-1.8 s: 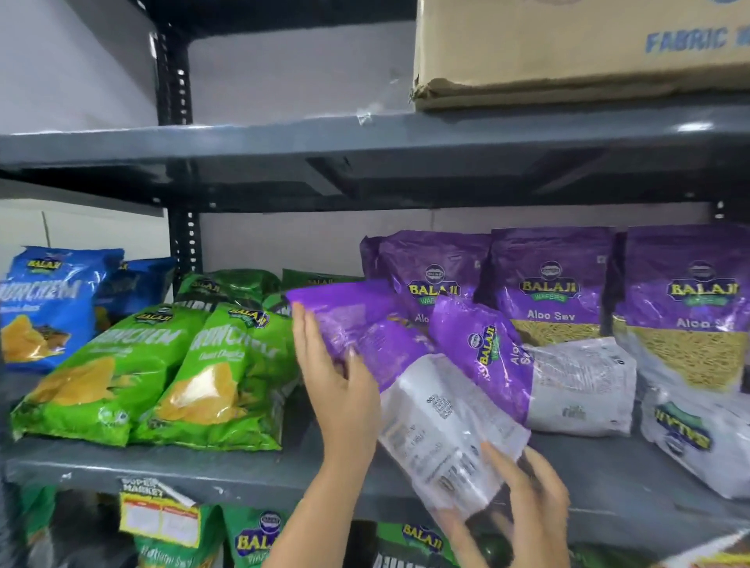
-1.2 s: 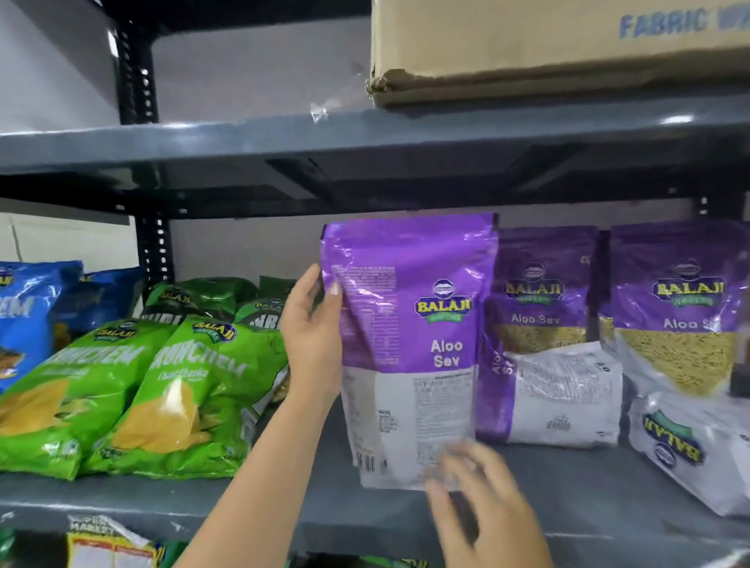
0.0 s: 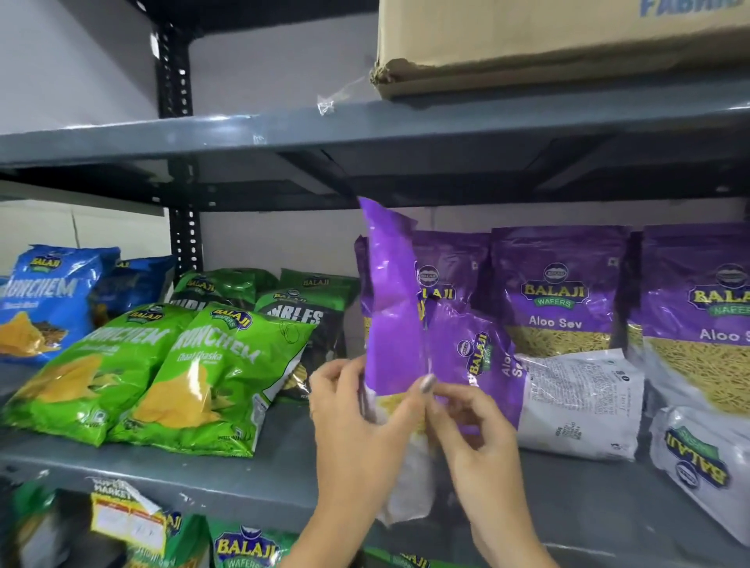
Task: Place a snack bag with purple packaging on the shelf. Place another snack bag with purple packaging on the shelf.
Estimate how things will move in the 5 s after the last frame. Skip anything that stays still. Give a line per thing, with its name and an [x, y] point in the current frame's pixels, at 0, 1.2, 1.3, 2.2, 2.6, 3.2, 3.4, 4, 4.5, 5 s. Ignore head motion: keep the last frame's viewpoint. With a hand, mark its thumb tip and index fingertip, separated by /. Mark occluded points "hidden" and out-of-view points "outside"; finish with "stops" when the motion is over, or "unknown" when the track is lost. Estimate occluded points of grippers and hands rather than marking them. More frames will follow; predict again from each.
purple Balaji Aloo Sev snack bag: [396, 363] [380, 349] stops
purple Balaji Aloo Sev snack bag: [533, 389] [533, 389] [540, 396] [600, 353] [604, 353] [607, 361] [610, 367] [591, 367] [568, 355] [562, 353]
left hand: [432, 385]/[398, 364] [379, 454]/[375, 418] [419, 479]/[424, 451] [636, 419]/[515, 340] [624, 421]/[526, 351] [674, 437]/[602, 377] [633, 392]/[586, 366] [514, 356]/[519, 344] [511, 343]/[483, 318] outside
right hand: [423, 403]/[427, 391] [473, 323]/[486, 308] [458, 330]/[468, 326] [646, 302]/[628, 300] [651, 361]/[634, 345] [676, 334]/[645, 373] [679, 327]/[597, 362] [644, 339]/[646, 330] [615, 333]/[624, 322] outside

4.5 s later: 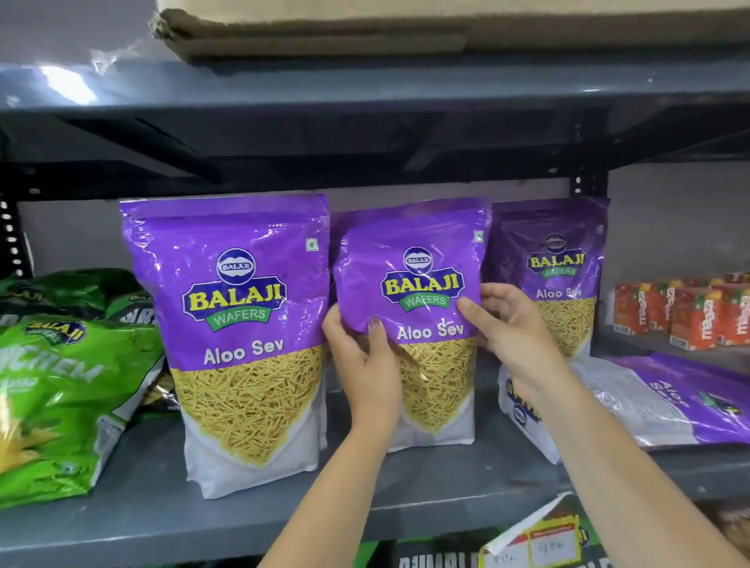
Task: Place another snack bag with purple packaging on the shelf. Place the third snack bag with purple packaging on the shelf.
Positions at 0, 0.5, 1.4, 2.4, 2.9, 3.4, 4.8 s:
purple Balaji Aloo Sev snack bag: [633, 404] [633, 404] [631, 306] [600, 302] [616, 313] [591, 313] [626, 307]
left hand: [372, 321]/[347, 300] [571, 329]/[580, 326] [582, 310]/[577, 313] [642, 381]/[597, 318] [675, 321]/[587, 307] [555, 301]/[549, 324] [456, 391]/[399, 336]
right hand: [458, 301]/[469, 290] [684, 371]/[722, 359] [655, 359]/[683, 309] [658, 317]/[630, 319] [625, 334]/[627, 333] [631, 346]/[628, 313] [611, 325]/[635, 304]

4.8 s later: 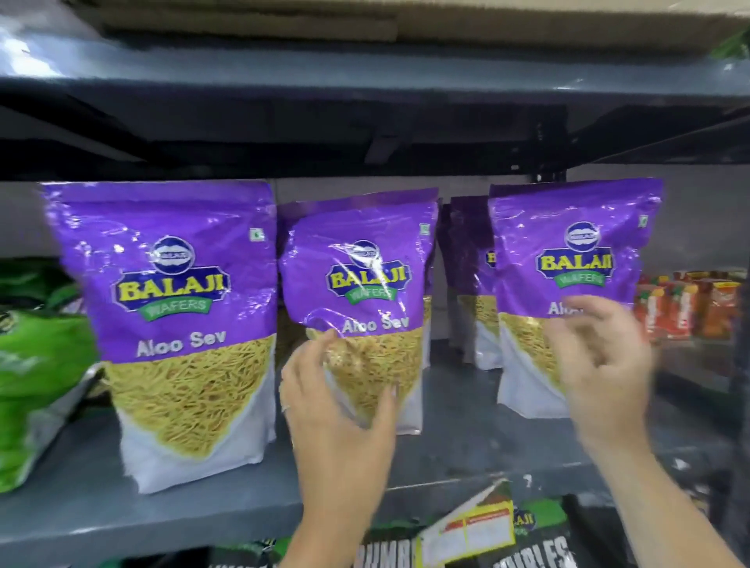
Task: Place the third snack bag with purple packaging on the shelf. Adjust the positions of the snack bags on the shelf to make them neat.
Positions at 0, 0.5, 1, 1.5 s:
purple Balaji Aloo Sev snack bag: [178, 336] [178, 336] [178, 336] [206, 344]
purple Balaji Aloo Sev snack bag: [364, 316] [379, 315] [402, 315] [393, 315]
left hand: [395, 383]/[339, 328] [400, 412]/[337, 331] [426, 409]/[361, 330] [87, 347]/[130, 330]
right hand: [545, 319]/[566, 298] [393, 361]/[406, 320] [438, 351]/[454, 317] [199, 407]/[244, 341]

